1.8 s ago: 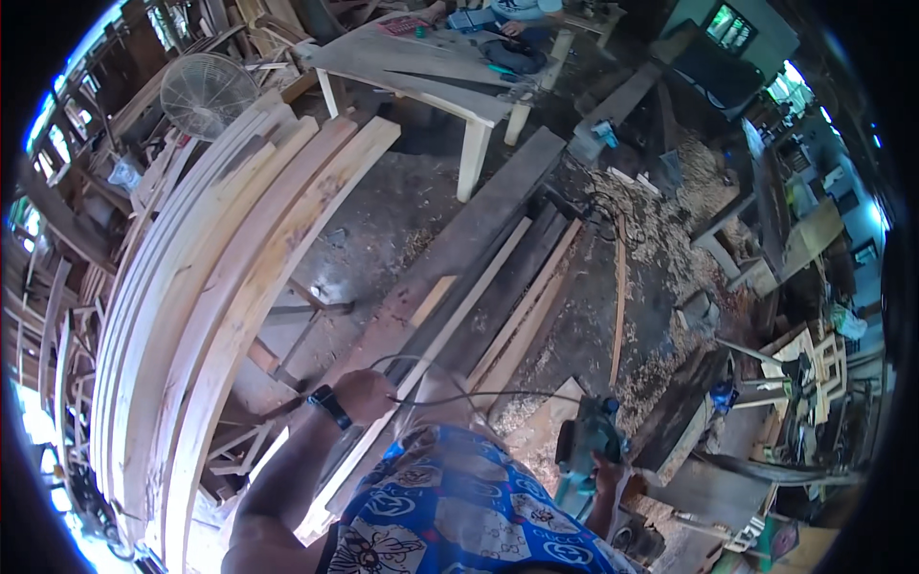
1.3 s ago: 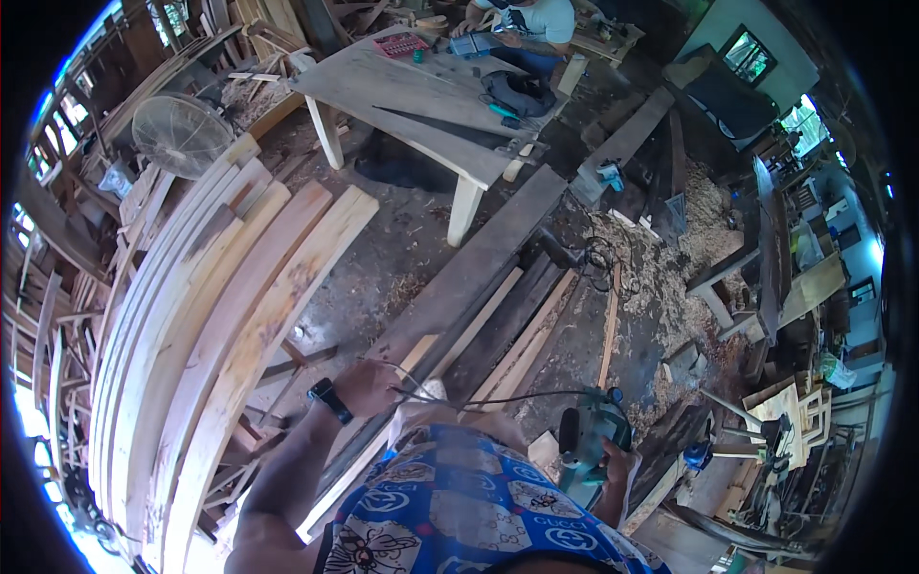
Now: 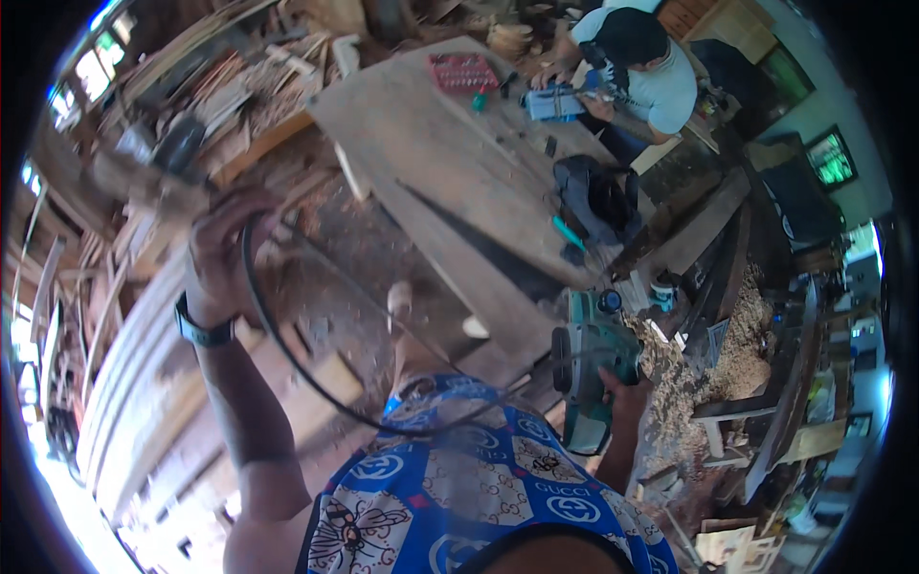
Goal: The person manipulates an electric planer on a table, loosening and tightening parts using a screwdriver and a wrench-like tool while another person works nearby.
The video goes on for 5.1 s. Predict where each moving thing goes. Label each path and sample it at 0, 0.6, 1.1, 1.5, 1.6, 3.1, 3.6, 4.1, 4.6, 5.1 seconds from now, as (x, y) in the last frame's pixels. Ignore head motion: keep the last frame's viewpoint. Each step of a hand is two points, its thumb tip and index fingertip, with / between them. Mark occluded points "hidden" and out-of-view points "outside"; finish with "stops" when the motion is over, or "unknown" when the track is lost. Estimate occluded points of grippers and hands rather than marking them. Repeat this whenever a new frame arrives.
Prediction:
green electric planer: (592, 366) (453, 202) (418, 170) (427, 173) (430, 172) (393, 134) (388, 122) (400, 131) (410, 143) (409, 145)
black power cord: (323, 390) (337, 95) (350, 116) (392, 57) (421, 36) (421, 36) (472, 171) (497, 215) stops
left hand: (272, 221)/(275, 200) (243, 165)/(242, 165) (290, 195)/(280, 197) (317, 112)/(317, 119) (329, 95)/(328, 95) (381, 109)/(395, 129) (386, 104)/(389, 117) (399, 116)/(410, 118) (408, 136)/(410, 105) (427, 126)/(405, 120)
right hand: (604, 369)/(619, 364) (468, 192)/(477, 193) (447, 165)/(446, 166) (456, 178)/(455, 179) (456, 177)/(453, 176) (408, 160)/(402, 158) (458, 232)/(452, 228) (446, 188)/(453, 192) (420, 174)/(432, 175) (413, 180)/(440, 164)

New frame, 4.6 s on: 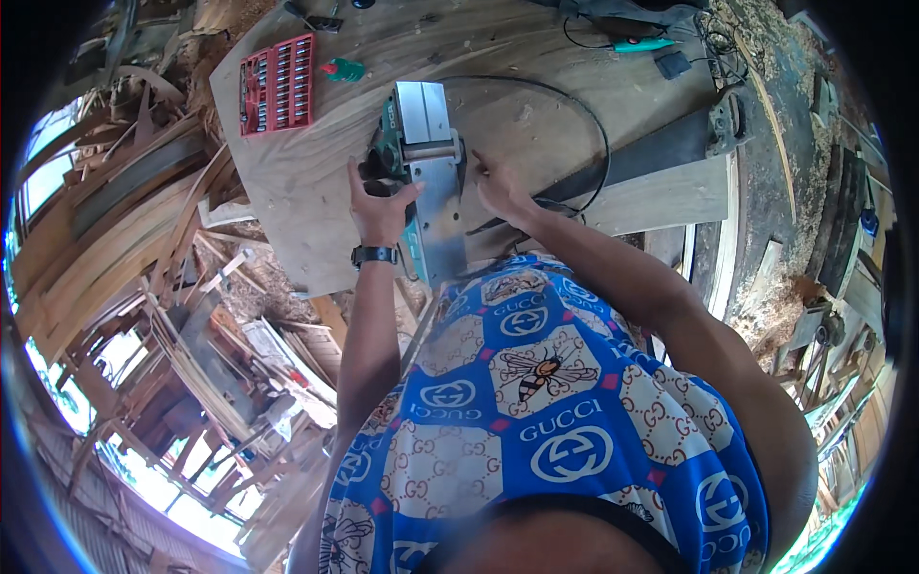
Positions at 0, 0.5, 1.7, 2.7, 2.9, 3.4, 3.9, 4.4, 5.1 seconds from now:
green electric planer: (427, 179) (423, 175) (440, 156) (438, 163) stops
ratchet wrench with red and black handle: hidden hidden outside (211, 89) (389, 169) (482, 242) (450, 276) (445, 296) (448, 290)
left hand: (419, 185)/(352, 161) (403, 146)/(374, 168) (435, 150)/(404, 160) (431, 145)/(397, 155) (431, 137)/(398, 139) (436, 137)/(402, 123) stops
right hand: (474, 171)/(474, 148) (479, 184)/(463, 134) (332, 12)/(340, 8) (298, 53)/(306, 40) (427, 40)/(432, 46) (509, 186)/(508, 164) (488, 211)/(474, 175) (488, 226)/(471, 186) (488, 223)/(478, 179)

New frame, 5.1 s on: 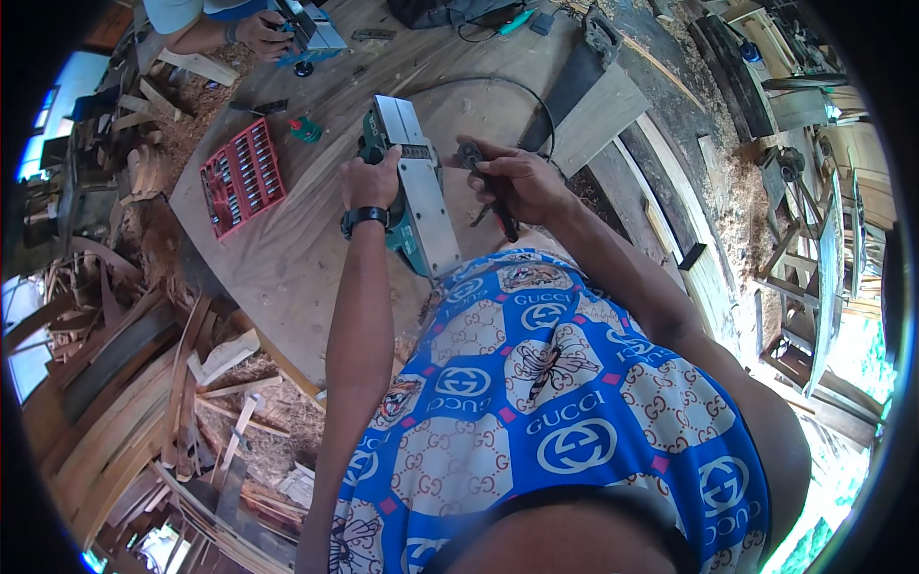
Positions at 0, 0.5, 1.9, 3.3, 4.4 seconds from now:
ratchet wrench with red and black handle: (490, 191) (503, 188) (463, 173) (465, 180) (442, 131)
right hand: (485, 164)/(457, 143) (464, 150)/(465, 156) (431, 146)/(433, 154) (431, 142)/(435, 154) (420, 128)/(439, 141)

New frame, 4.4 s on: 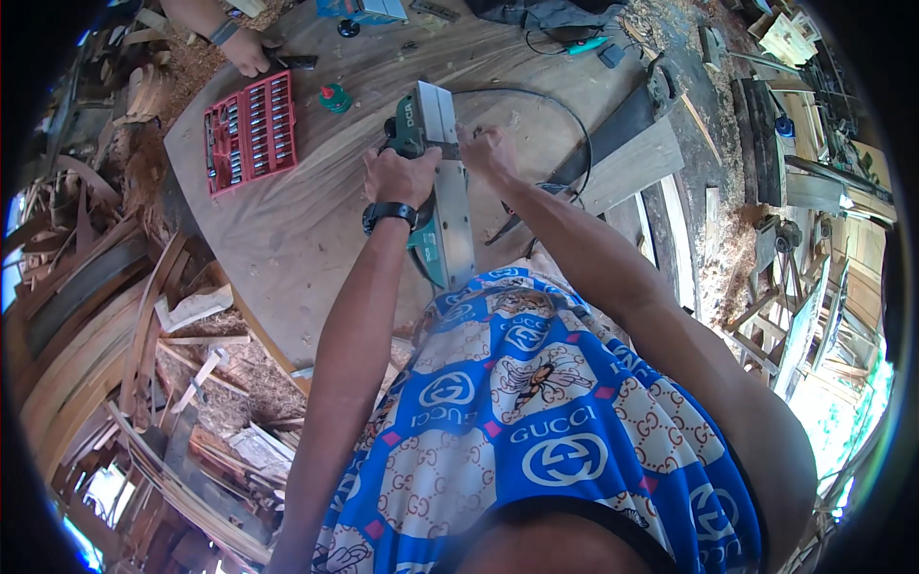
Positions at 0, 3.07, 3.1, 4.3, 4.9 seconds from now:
left hand: (436, 152)/(397, 158) (426, 147)/(398, 126) (426, 147)/(397, 125) (420, 152)/(393, 129) (427, 150)/(406, 124)
right hand: (460, 128)/(473, 145) (433, 137)/(449, 132) (435, 136)/(451, 130) (426, 133)/(434, 133) (430, 124)/(446, 138)

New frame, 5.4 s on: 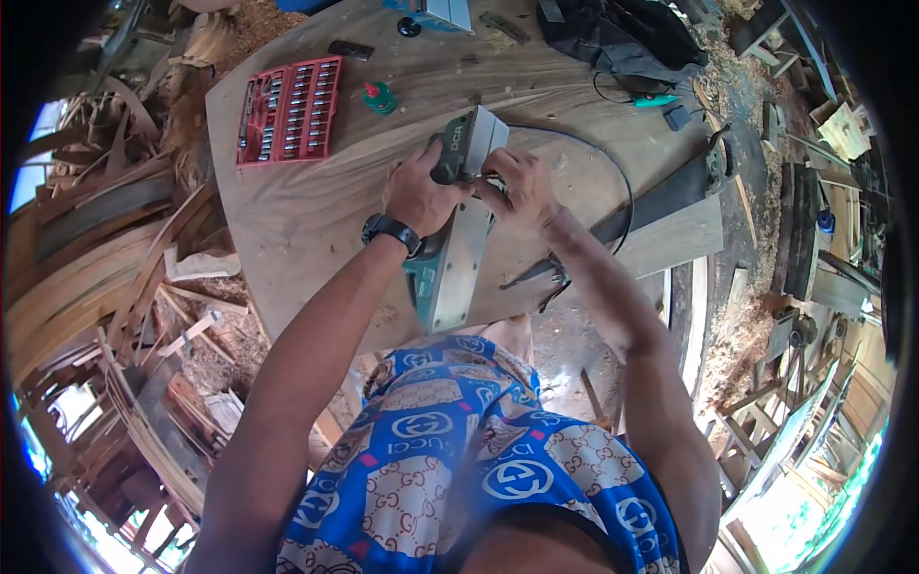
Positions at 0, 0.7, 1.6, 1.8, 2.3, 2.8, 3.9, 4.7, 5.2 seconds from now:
green electric planer: (457, 222) (461, 219) (449, 200) (449, 200) (449, 200) (458, 211) (466, 203) (463, 211) (463, 211)
ratchet wrench with red and black handle: (488, 179) (532, 196) (526, 360) (533, 360) (543, 326) (530, 248) (530, 207) (509, 228) (493, 220)
left hand: (464, 190)/(437, 143) (485, 204)/(486, 155) (501, 316)/(501, 310) (507, 315)/(506, 309) (503, 289)/(493, 283) (458, 202)/(452, 182) (458, 170)/(449, 144) (458, 177)/(443, 150) (456, 179)/(441, 152)
right hand: (481, 174)/(498, 173) (518, 203)/(522, 189) (518, 306)/(517, 306) (525, 302)/(526, 301) (522, 275)/(518, 274) (511, 198)/(508, 200) (508, 157)/(513, 159) (495, 174)/(501, 190) (495, 175)/(489, 184)

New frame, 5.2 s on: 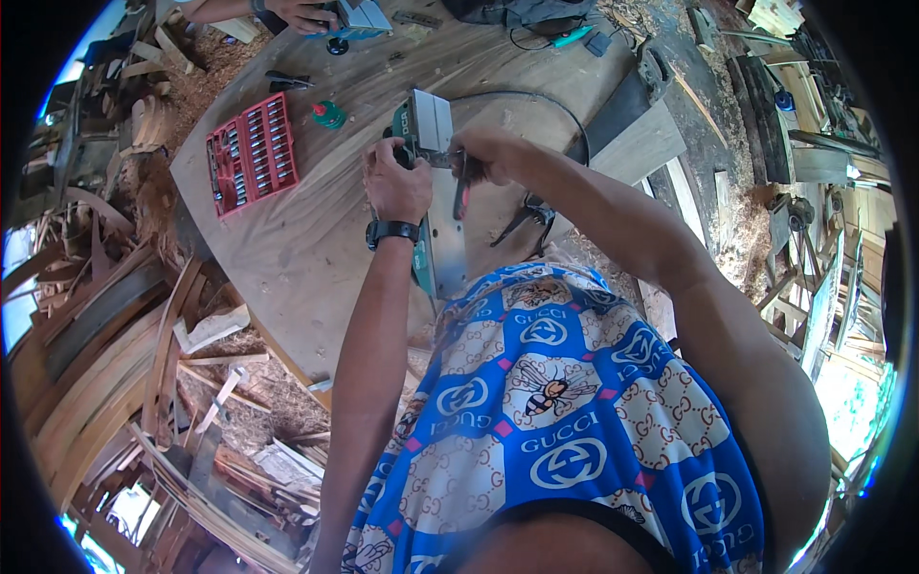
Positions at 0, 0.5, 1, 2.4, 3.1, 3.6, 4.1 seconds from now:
ratchet wrench with red and black handle: (462, 187) (494, 192) (479, 152) (501, 164) (504, 155) stops
left hand: (417, 160)/(396, 141) (416, 160)/(397, 141) (416, 162)/(397, 143) (421, 158)/(425, 151) (421, 157)/(419, 150) (424, 153)/(418, 145) (424, 149)/(416, 141)
right hand: (451, 147)/(448, 156) (463, 154)/(470, 163) (470, 159)/(472, 154) (496, 137)/(495, 133) (429, 159)/(429, 156) (432, 157)/(433, 154) (434, 151)/(438, 150)

